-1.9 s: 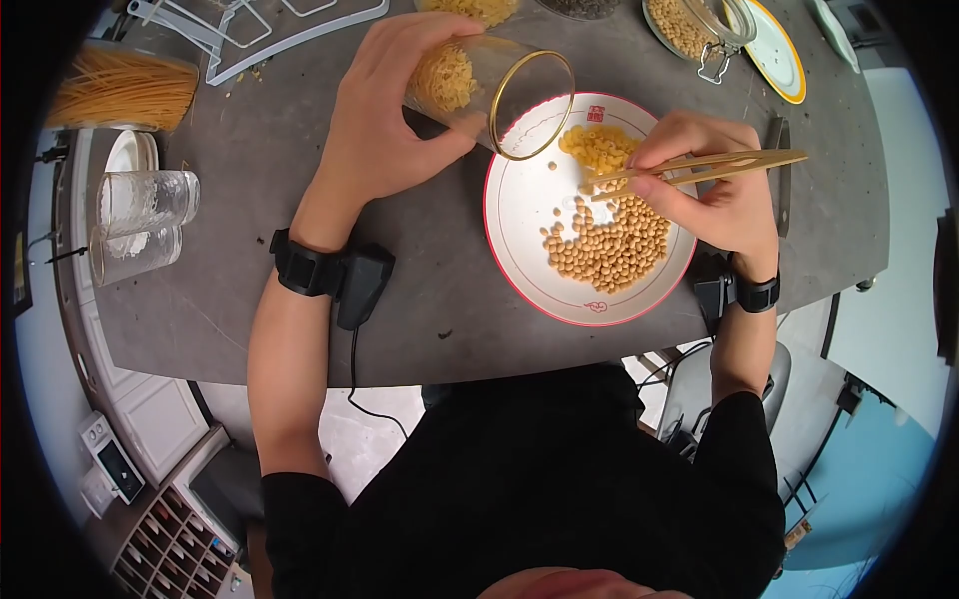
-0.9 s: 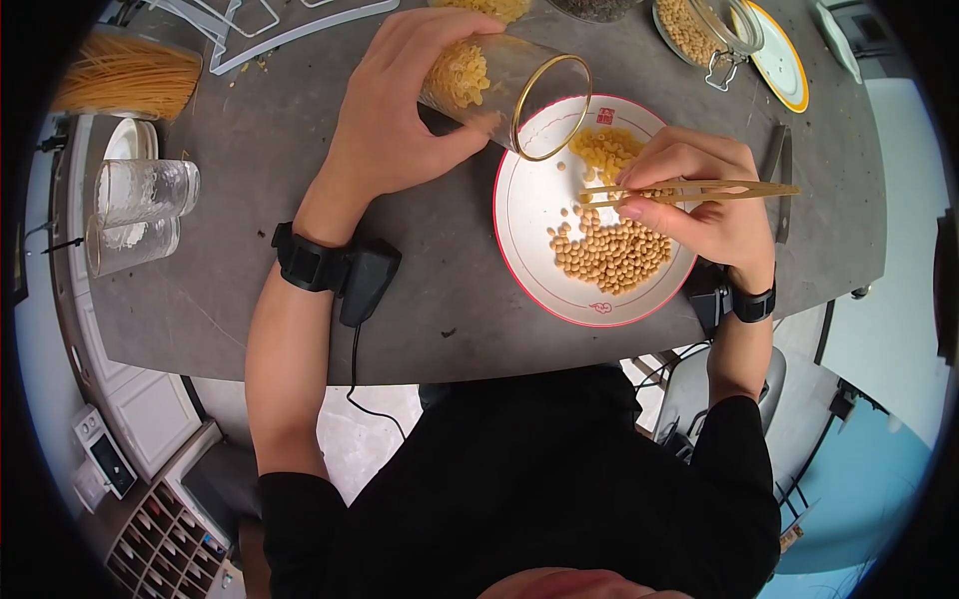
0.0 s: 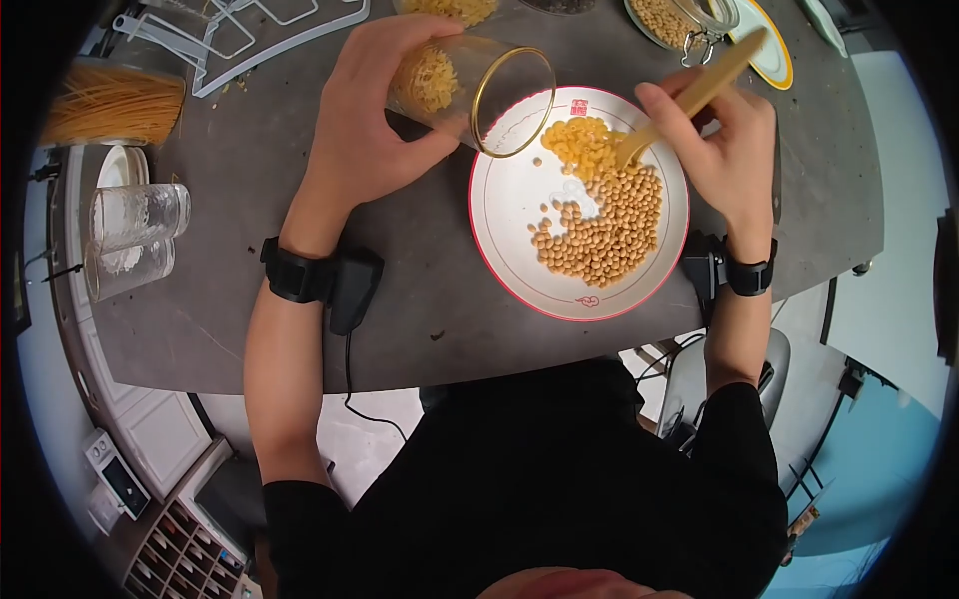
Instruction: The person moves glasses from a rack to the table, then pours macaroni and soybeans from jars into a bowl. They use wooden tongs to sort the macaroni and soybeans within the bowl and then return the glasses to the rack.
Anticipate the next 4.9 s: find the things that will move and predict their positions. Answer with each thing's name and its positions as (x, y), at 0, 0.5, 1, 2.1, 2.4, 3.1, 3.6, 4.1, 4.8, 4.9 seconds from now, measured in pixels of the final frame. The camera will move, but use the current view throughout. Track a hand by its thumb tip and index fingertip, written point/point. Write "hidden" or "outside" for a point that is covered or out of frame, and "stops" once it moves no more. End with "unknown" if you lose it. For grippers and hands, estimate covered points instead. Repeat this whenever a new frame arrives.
wooden tongs: (691, 99) (699, 105) (691, 121) (675, 128) (695, 122) (673, 145) (700, 126) (685, 124) (661, 158) (661, 167)
left hand: (464, 118)/(456, 27) (457, 116)/(447, 26) (450, 112)/(456, 31) (469, 119)/(452, 23) (467, 117)/(453, 23) (466, 116)/(454, 24) (479, 123)/(478, 35) (469, 119)/(468, 31) stops
right hand: (643, 94)/(660, 95) (652, 98)/(658, 105) (640, 118)/(652, 123) (611, 139)/(632, 136) (630, 116)/(645, 121) (601, 156)/(608, 144) (711, 102)/(682, 102) (630, 121)/(630, 125) (595, 182)/(606, 168) (593, 194)/(605, 175)

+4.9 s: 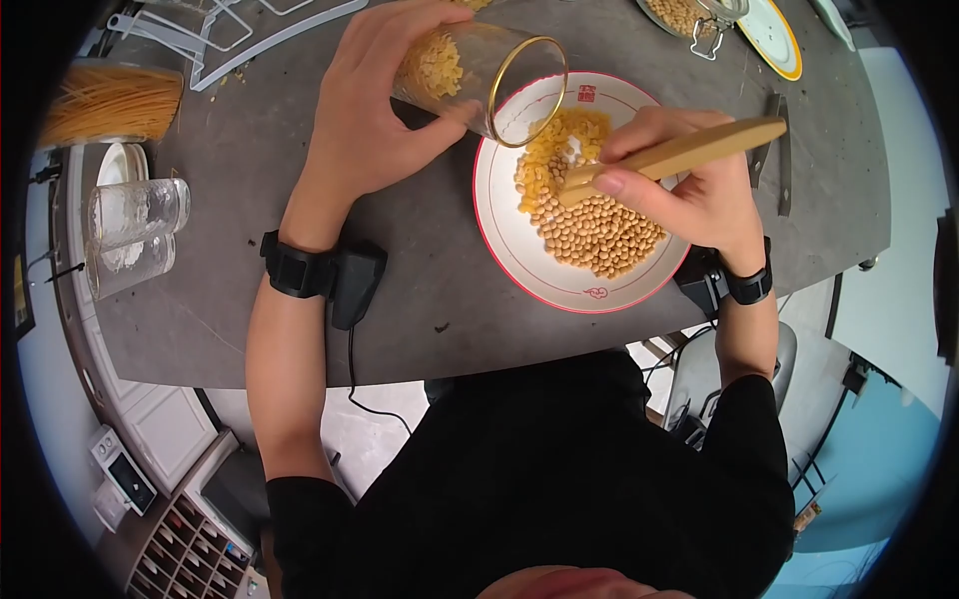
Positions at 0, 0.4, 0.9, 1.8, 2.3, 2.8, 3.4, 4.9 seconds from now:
wooden tongs: (673, 156) (671, 191) (691, 114) (664, 197) (708, 127) (661, 172) (657, 187) (685, 119)
right hand: (602, 182)/(615, 163) (591, 199)/(609, 184) (661, 106)/(644, 93) (585, 208)/(604, 187) (671, 117)/(661, 97) (588, 188)/(593, 169) (585, 219)/(592, 184) (677, 125)/(663, 85)

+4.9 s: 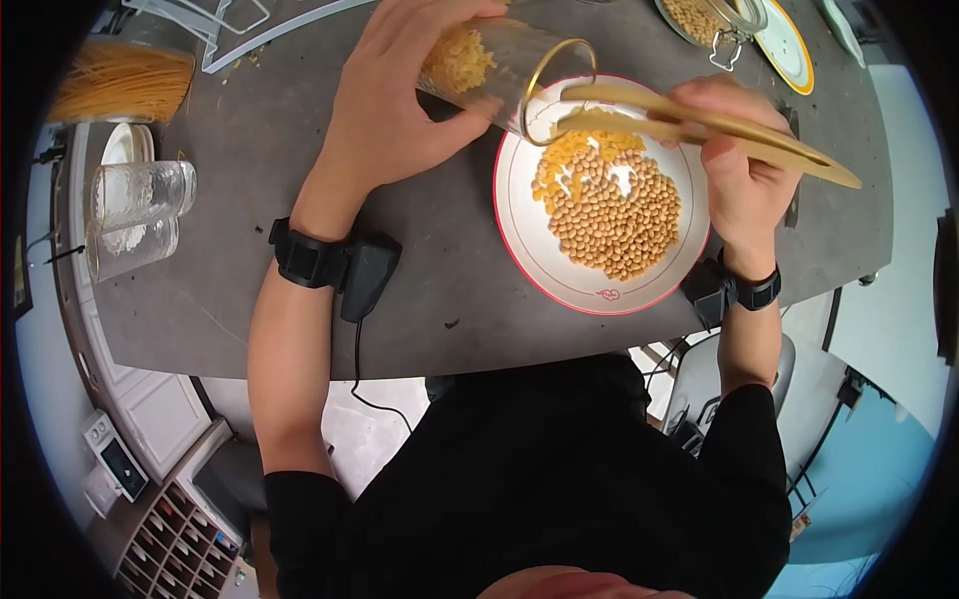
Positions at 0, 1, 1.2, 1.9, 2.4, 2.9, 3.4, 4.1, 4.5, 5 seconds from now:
wooden tongs: (709, 129) (660, 230) (711, 183) (664, 200) (720, 153) (675, 199) (680, 182) (697, 184) (720, 201) (687, 200)
left hand: (498, 100)/(505, 10) (491, 98)/(499, 7) (495, 101)/(504, 10) (496, 98)/(498, 7) (495, 99)/(501, 8) (493, 99)/(492, 2) (496, 99)/(494, 6) (483, 92)/(492, 4) (480, 91)/(488, 2) (483, 97)/(484, 2)
right hand: (701, 135)/(690, 94) (589, 233)/(603, 209) (656, 192)/(660, 160) (597, 223)/(602, 187) (694, 185)/(689, 132) (609, 208)/(616, 179) (613, 194)/(616, 165) (627, 188)/(636, 170) (655, 185)/(668, 171) (607, 196)/(628, 189)

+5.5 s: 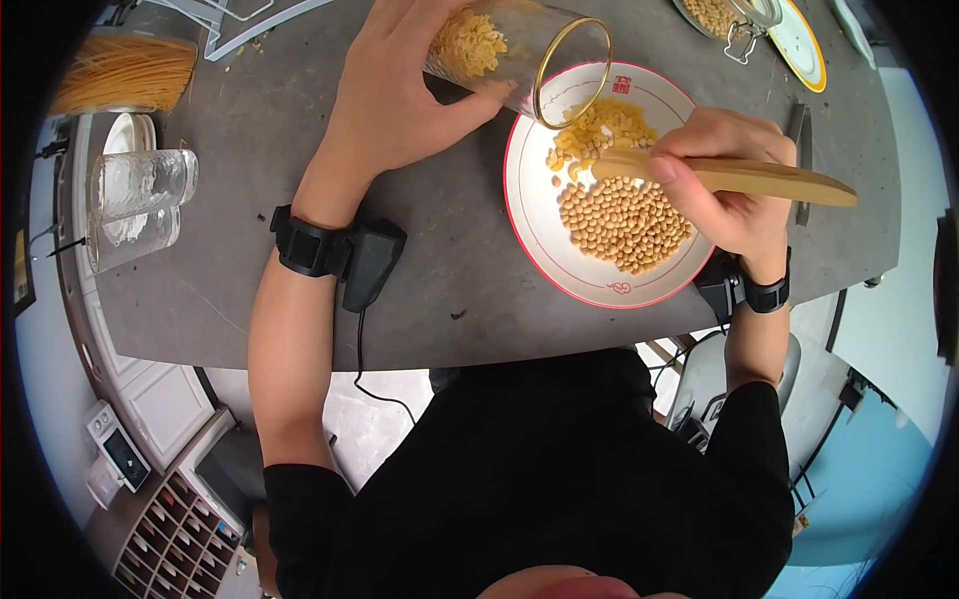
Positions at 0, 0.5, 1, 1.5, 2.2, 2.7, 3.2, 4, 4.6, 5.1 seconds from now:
wooden tongs: (724, 175) (700, 182) (744, 146) (690, 192) (740, 190) (678, 196) (686, 199) (687, 161) (684, 158) (684, 186)
left hand: (497, 77)/outside (498, 79)/outside (512, 91)/(523, 1) (512, 89)/outside stops
right hand: (646, 165)/(659, 159) (620, 175)/(639, 162) (713, 133)/(713, 118) (610, 191)/(633, 176) (662, 173)/(676, 151) (599, 198)/(616, 170) (616, 186)/(635, 168) (609, 166)/(626, 150) (602, 165)/(618, 144) (610, 169)/(624, 157)

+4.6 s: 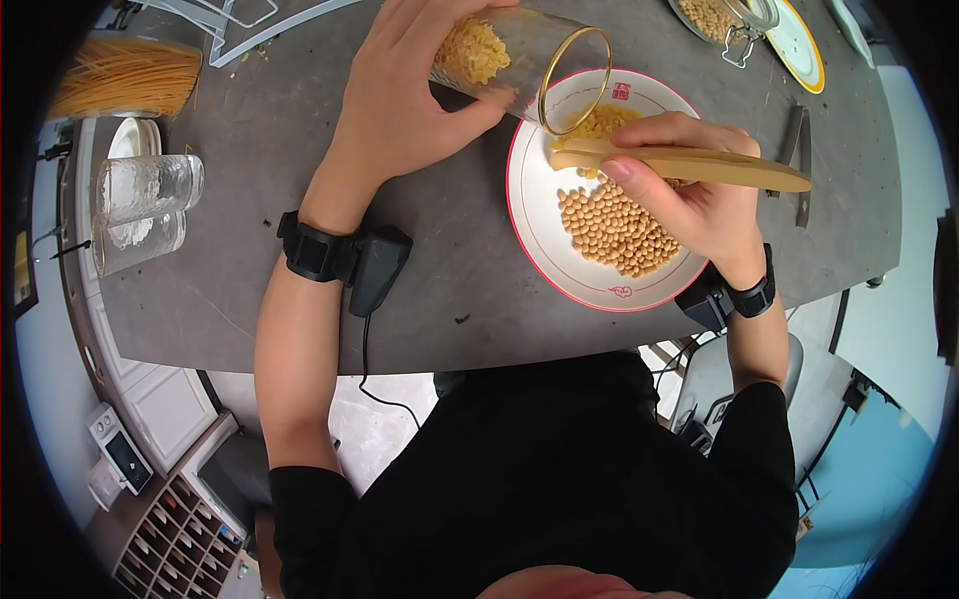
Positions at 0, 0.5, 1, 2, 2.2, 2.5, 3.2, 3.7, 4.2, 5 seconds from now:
gold-rimmed drinking glass: (520, 63) (521, 64) (519, 64) (520, 63) (520, 63) (521, 65) (518, 63) (504, 40) (512, 46) (515, 55)
wooden tongs: (682, 163) (682, 191) (754, 168) (697, 161) (695, 159) (694, 172) (688, 194) (715, 179) (671, 218) (736, 157)
left hand: (512, 93)/(515, 4) (510, 93)/(517, 4) (506, 92)/(513, 2) (507, 92)/(517, 5) (500, 83)/outside (498, 84)/outside (499, 83)/outside (498, 80)/outside (498, 82)/outside (501, 88)/outside
right hand: (602, 171)/(617, 150) (610, 175)/(623, 163) (693, 143)/(699, 142) (623, 156)/(636, 149) (611, 159)/(639, 153) (607, 171)/(636, 158) (614, 176)/(628, 163) (660, 170)/(667, 152) (605, 204)/(620, 183) (678, 142)/(684, 149)

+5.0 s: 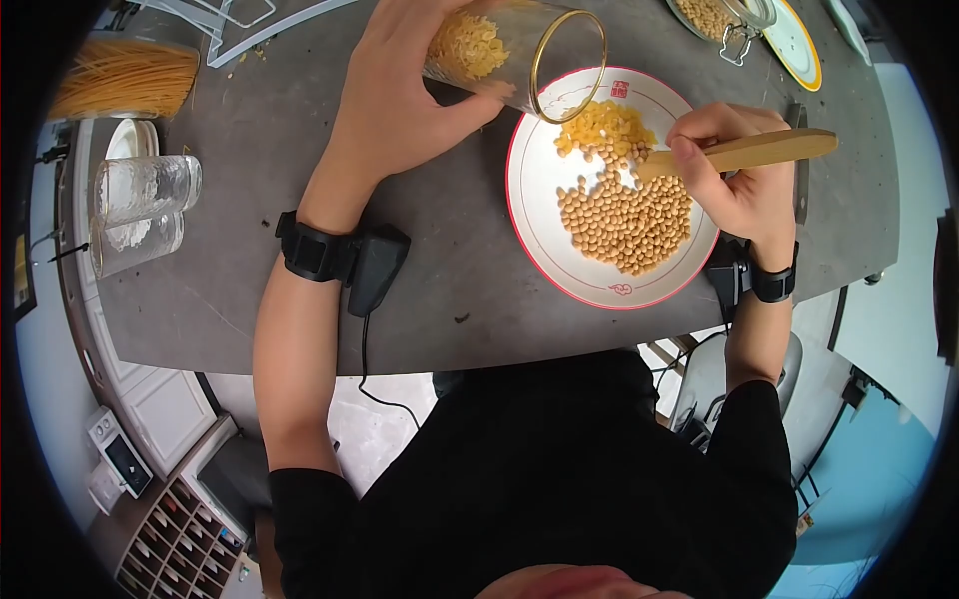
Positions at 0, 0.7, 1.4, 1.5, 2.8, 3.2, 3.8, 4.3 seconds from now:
wooden tongs: (736, 154) (730, 154) (710, 127) (727, 129) (735, 124) (703, 170) (754, 139) (699, 149)
left hand: (501, 86)/outside (503, 88)/outside (511, 93)/(528, 7) (511, 91)/(526, 6) (510, 93)/(525, 6) (504, 90)/outside (511, 93)/(517, 2) (506, 91)/outside
right hand: (678, 140)/(684, 147) (670, 142)/(675, 148) (711, 114)/(681, 98) (722, 109)/(695, 92) (747, 117)/(716, 93) (635, 167)/(644, 163) (752, 129)/(733, 110) (626, 151)/(634, 137)

